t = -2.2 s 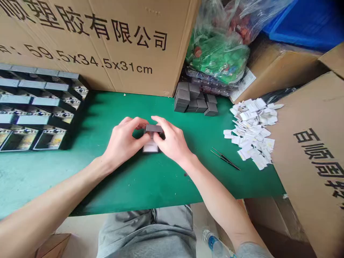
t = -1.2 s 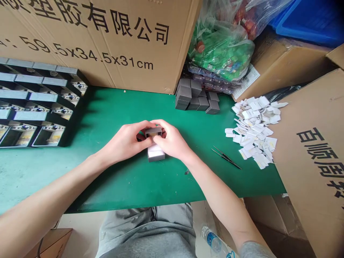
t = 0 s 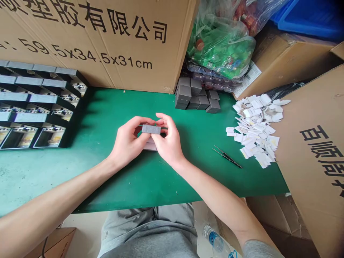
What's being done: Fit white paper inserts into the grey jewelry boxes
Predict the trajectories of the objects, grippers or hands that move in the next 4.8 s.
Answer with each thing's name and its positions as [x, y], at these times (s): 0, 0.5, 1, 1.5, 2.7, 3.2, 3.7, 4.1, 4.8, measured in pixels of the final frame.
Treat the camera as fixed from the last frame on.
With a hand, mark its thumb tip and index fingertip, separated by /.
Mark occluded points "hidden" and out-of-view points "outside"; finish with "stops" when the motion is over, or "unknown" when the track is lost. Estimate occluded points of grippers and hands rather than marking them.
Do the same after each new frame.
grey jewelry box: [151, 135] [154, 132] [148, 125] [158, 124] [161, 129] [161, 129] [160, 126] [152, 117] [153, 121]
white paper insert: hidden hidden hidden hidden hidden [234, 124] [204, 121] [167, 117] [156, 119]
left hand: [147, 132]/[153, 125] [151, 131]/[154, 118] [145, 126]/[150, 120] [161, 134]/[155, 111] [159, 140]/[159, 117] [161, 140]/[159, 117] [158, 133]/[156, 114] [151, 125]/[147, 107] [155, 127]/[150, 110]
right hand: [152, 130]/[155, 116] [154, 129]/[156, 118] [148, 131]/[149, 115] [175, 120]/[167, 112] [237, 125]/[238, 122] [229, 126]/[235, 120] unknown

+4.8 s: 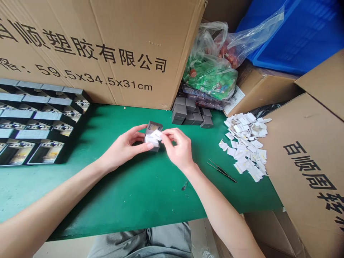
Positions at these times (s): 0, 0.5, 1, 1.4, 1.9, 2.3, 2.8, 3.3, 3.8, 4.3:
grey jewelry box: [153, 136] [153, 139] [154, 142] [159, 144] [159, 144] [156, 142] [156, 141] [155, 141] [149, 142] [153, 143]
white paper insert: [156, 135] [153, 137] [154, 141] [159, 140] [161, 139] [162, 138] [164, 136] [162, 135] hidden hidden
left hand: [155, 143]/[150, 126] [157, 150]/[152, 132] [155, 155]/[153, 134] [156, 158]/[157, 133] [155, 158]/[156, 131] [156, 153]/[154, 131] [155, 146]/[150, 132] [152, 152]/[150, 131] [154, 151]/[149, 131] [154, 153]/[153, 135]
right hand: [163, 134]/[160, 137] [162, 136]/[152, 135] [161, 134]/[156, 131] [163, 137]/[159, 131] [159, 137]/[158, 135] [159, 135]/[161, 137] [158, 135]/[163, 138] [167, 132]/[160, 133] [154, 152]/[151, 134] [159, 139]/[156, 134]

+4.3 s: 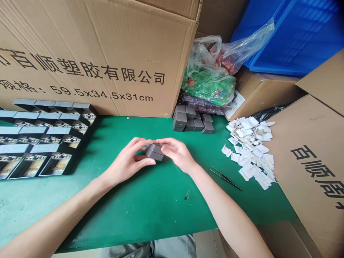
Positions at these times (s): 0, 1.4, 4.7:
grey jewelry box: [155, 152] [176, 136] [192, 120]
left hand: [155, 162]/[155, 144] [152, 154]/[153, 142] [80, 223]/[88, 201]
right hand: [160, 149]/[157, 143] [178, 141]/[176, 129] [199, 132]/[196, 120]

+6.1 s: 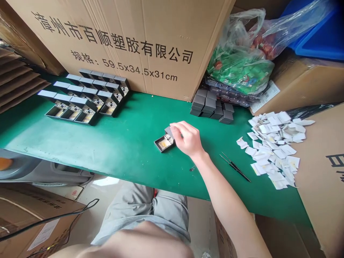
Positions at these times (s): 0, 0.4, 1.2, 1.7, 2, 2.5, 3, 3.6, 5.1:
grey jewelry box: [167, 140] [167, 140] [164, 139] [167, 135] [174, 126] [172, 117] [171, 116] [173, 118] [175, 118]
white paper insert: [242, 143] [242, 143] [242, 143] [242, 143] [242, 143] [237, 140] [232, 137] [184, 121] [172, 120]
right hand: [172, 128]/[169, 129] [172, 127]/[168, 129] [163, 130]/[166, 127] [170, 128]/[166, 122] [174, 122]/[175, 115] [225, 120]/[221, 116] [230, 136]/[233, 132] [188, 120]/[189, 124] [178, 120]/[177, 126]

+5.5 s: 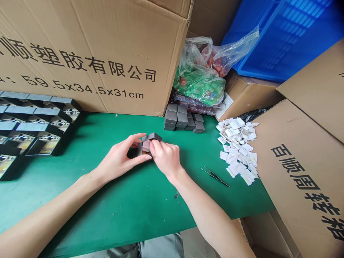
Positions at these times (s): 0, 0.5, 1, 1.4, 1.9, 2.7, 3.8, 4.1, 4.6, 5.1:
grey jewelry box: [149, 145] [148, 141] [149, 144] [149, 143] [146, 142] [144, 147] [139, 150] [137, 148] [139, 150] [138, 150]
white paper insert: [147, 146] [146, 141] [147, 144] [147, 144] [144, 143] [142, 146] [140, 150] stops
left hand: [151, 156]/[146, 136] [147, 150]/[141, 133] [149, 156]/[145, 134] [148, 156]/[145, 135] [148, 155]/[142, 132] [145, 148]/[142, 140] [137, 147]/[138, 142] [134, 144]/[137, 134] [135, 147]/[137, 141] [139, 148]/[137, 146]
right hand: [153, 142]/[153, 147] [149, 146]/[147, 147] [147, 147]/[145, 143] [146, 146]/[146, 143] [149, 145]/[147, 144] [145, 150]/[143, 145] [136, 159]/[141, 165] [140, 157]/[141, 161] [138, 159]/[143, 162] [138, 160]/[140, 164]

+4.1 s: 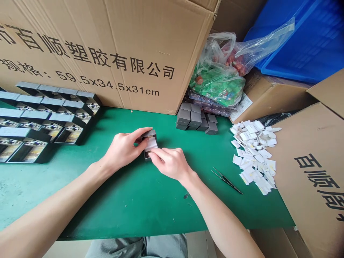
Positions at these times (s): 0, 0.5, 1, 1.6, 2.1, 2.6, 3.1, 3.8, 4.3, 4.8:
grey jewelry box: [150, 143] [151, 146] [151, 146] [150, 144] [154, 148] [155, 146] [155, 147] [156, 148] [158, 149] [163, 144]
left hand: [148, 139]/[150, 129] [148, 142]/[150, 136] [152, 144]/[150, 141] [150, 140]/[149, 140] [153, 143]/[154, 140] [152, 143]/[153, 140] [154, 143]/[154, 141] [154, 145]/[155, 137] [154, 147]/[158, 141] [157, 143]/[159, 131]
right hand: [153, 152]/[153, 157] [150, 154]/[154, 157] [150, 155]/[151, 159] [150, 154]/[150, 159] [158, 149]/[156, 139] [157, 149]/[155, 142] [159, 150]/[155, 143] [158, 148]/[156, 137] [160, 143]/[158, 138] [162, 141]/[163, 135]

